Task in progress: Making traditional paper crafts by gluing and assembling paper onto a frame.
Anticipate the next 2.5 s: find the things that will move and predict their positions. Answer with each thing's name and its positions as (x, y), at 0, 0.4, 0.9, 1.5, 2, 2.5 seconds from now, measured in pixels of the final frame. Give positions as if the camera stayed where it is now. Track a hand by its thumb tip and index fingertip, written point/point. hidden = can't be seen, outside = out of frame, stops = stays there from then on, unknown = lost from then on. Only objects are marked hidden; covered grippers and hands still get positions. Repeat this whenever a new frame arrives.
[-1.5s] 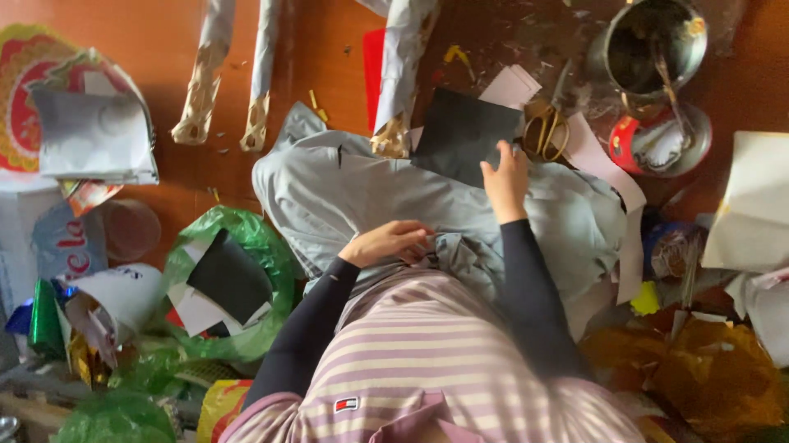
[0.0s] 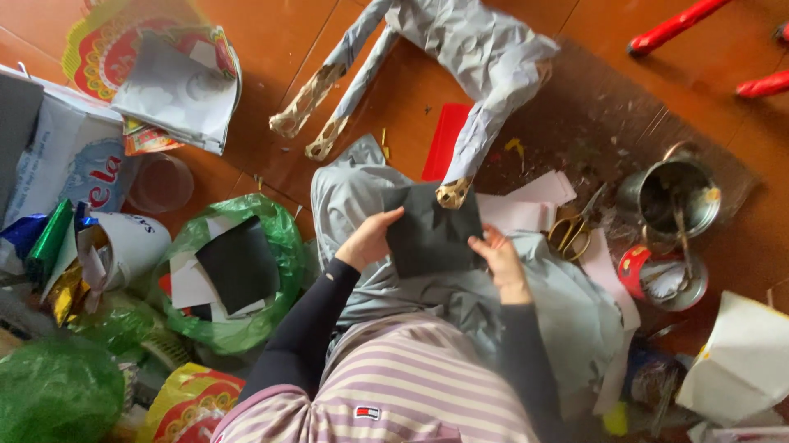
black paper sheet: (433, 231) (446, 210) (431, 163) (458, 178) (450, 173) (457, 170)
left hand: (400, 210)/(415, 215) (416, 203)/(428, 204) (423, 186)/(439, 187) (457, 187)/(448, 177) (462, 173)/(431, 144) (475, 177)/(444, 129)
right hand: (473, 240)/(475, 222) (493, 217)/(500, 194) (467, 217)/(465, 207) (480, 173)/(479, 178) (473, 173)/(473, 180) (471, 176)/(473, 179)

